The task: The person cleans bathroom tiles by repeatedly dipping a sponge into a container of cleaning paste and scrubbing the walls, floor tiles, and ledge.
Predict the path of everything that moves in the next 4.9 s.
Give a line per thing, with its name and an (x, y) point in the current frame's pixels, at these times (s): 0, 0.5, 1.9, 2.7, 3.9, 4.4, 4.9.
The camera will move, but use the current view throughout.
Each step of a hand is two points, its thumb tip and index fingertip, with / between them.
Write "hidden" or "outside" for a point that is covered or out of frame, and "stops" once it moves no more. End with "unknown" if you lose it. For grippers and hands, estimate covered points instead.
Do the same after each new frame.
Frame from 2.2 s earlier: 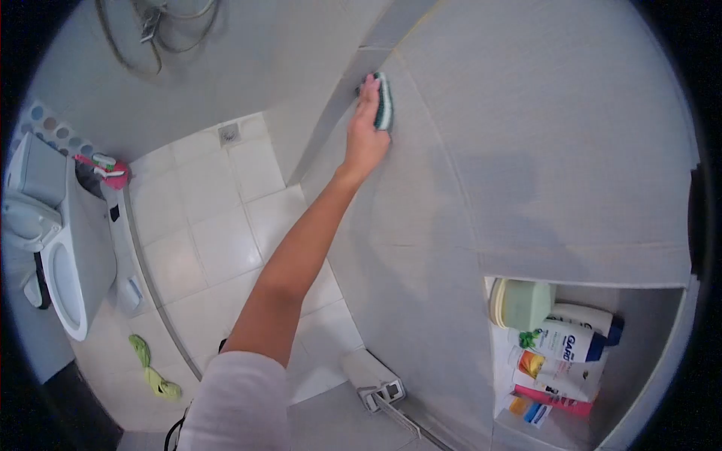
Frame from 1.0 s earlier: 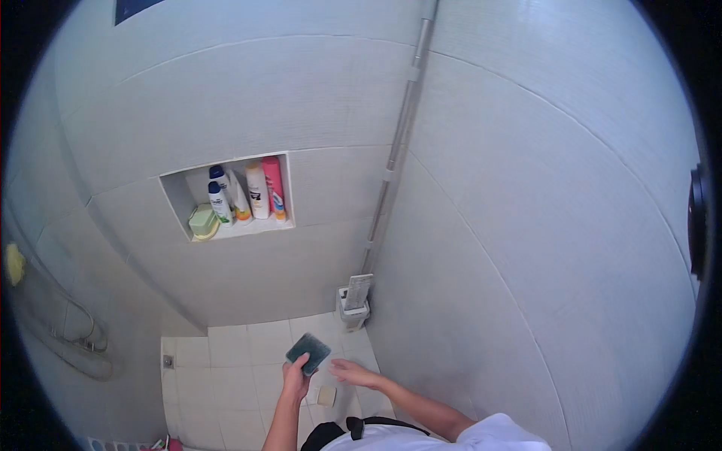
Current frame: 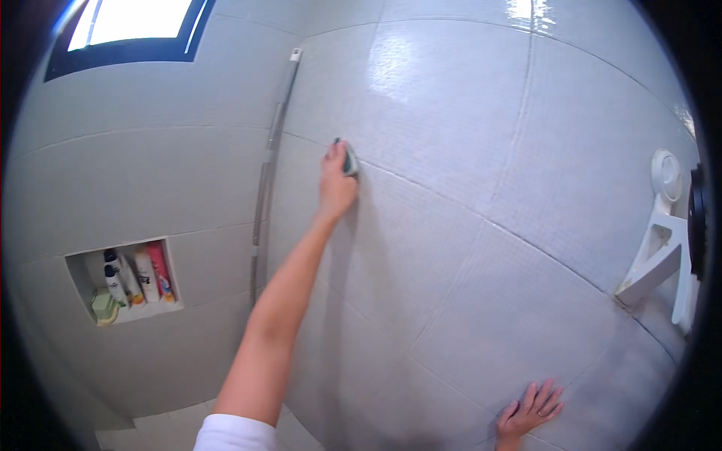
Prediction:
green and white scouring sponge: (347, 159) (456, 135) hidden (391, 423) hidden hidden hidden
left hand: (346, 176)/(343, 140) (447, 149)/(473, 116) unknown

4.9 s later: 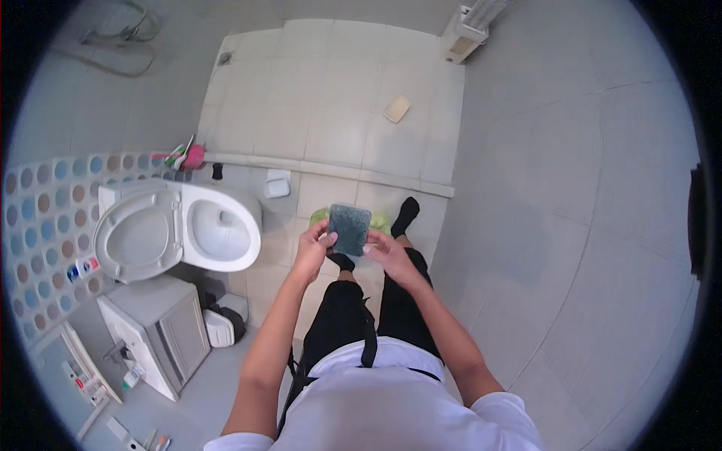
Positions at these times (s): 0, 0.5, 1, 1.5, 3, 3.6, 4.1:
green and white scouring sponge: (349, 230) (418, 162) (396, 102) (394, 110) (384, 107) (384, 107) (391, 106)
white tub of cleaning paste: (397, 109) (397, 109) (397, 109) (396, 107) (417, 144) (414, 140) (409, 134)
left hand: (334, 233)/(334, 219) (365, 172)/(366, 169) (380, 116)/(380, 110) (383, 114)/(384, 108) (355, 116)/(357, 105) stops
right hand: (365, 249)/(363, 234) (418, 156)/(414, 156) (396, 105)/(399, 101) (394, 112)/(395, 109) (432, 134)/(429, 129) (420, 142)/(420, 133) (390, 113)/(386, 105)

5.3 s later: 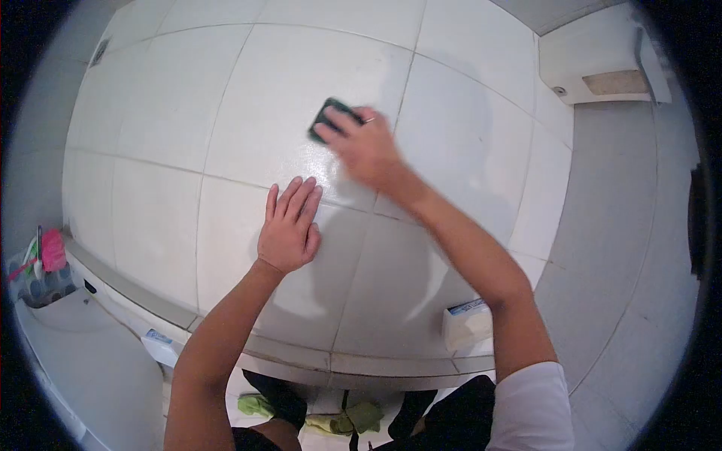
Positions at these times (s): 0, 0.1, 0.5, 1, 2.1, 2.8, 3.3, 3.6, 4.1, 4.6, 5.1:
green and white scouring sponge: (335, 123) (402, 70) (261, 111) (374, 165) (525, 215) (515, 203) (603, 166) (601, 158) (613, 154) (629, 153) (655, 158)
left hand: (310, 225)/(317, 187) (310, 225)/(316, 189) (309, 228)/(314, 191) (310, 227)/(316, 189) (310, 228)/(318, 188) (341, 238)/(352, 202) (418, 261)/(424, 227) stops
right hand: (382, 93)/(371, 77) (398, 88)/(387, 74) (280, 125)/(267, 109) (396, 172)/(383, 152) (519, 214)/(531, 196) (506, 216)/(513, 193) (604, 178)/(606, 169) (598, 169)/(603, 166) (611, 163)/(614, 159) (619, 160)/(621, 157) (645, 163)/(646, 159)

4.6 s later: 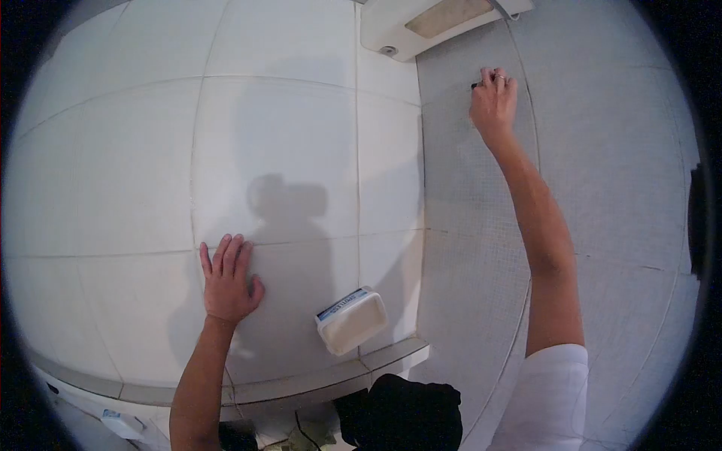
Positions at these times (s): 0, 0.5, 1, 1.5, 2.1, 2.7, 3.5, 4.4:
green and white scouring sponge: (487, 82) (523, 75) (453, 89) (446, 92) (438, 96) (406, 78) (412, 145) (191, 159)
right hand: (475, 94)/(478, 90) (509, 85)/(512, 81) (452, 101)/(456, 95) (440, 108)/(445, 104) (435, 116)/(438, 98) (387, 84)/(400, 72) (400, 154)/(414, 139) (195, 174)/(189, 144)

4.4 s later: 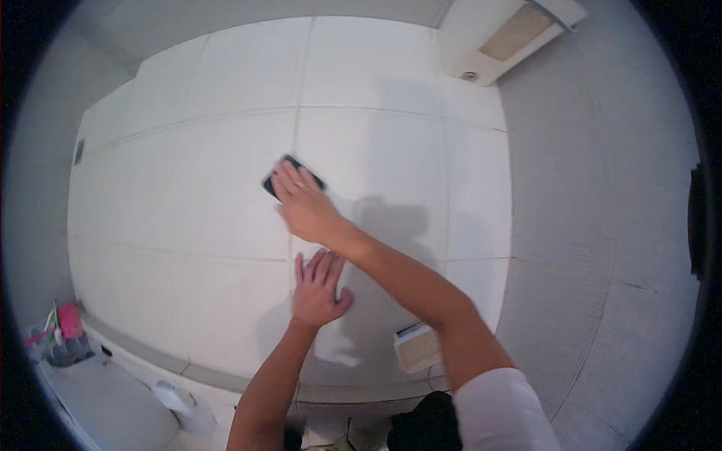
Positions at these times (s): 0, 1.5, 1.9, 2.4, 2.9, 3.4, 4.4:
green and white scouring sponge: (291, 180) (205, 304) (199, 263) (145, 290) (184, 302) (191, 264) (162, 205)
left hand: (344, 293)/(341, 257) (229, 354)/(188, 320) (223, 266)/(188, 253) (164, 292)/(149, 283) (193, 298)/(171, 285) (208, 268)/(187, 249) (174, 219)/(165, 195)
right hand: (295, 194)/(289, 168) (222, 310)/(201, 305) (219, 230)/(207, 217) (319, 202)/(308, 178) (317, 202)/(304, 178) (319, 204)/(304, 179) (322, 206)/(307, 176)

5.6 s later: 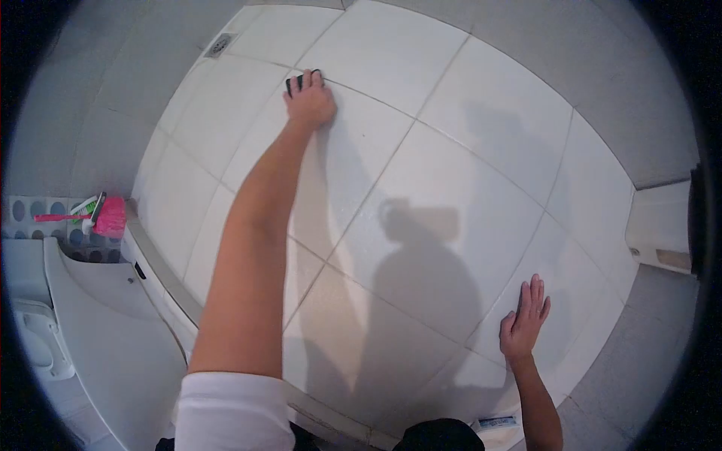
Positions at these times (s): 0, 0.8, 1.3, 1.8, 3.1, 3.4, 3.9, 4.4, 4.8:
green and white scouring sponge: (303, 83) (440, 141) (363, 123) (281, 306) (206, 233) (216, 246) (330, 349) (279, 352) (376, 342)
left hand: (333, 87)/(323, 70) (439, 158)/(442, 131) (373, 145)/(368, 120) (302, 319)/(291, 293) (231, 230)/(206, 222) (243, 244)/(213, 230) (366, 370)/(335, 339) (311, 344)/(271, 338) (402, 365)/(371, 330)

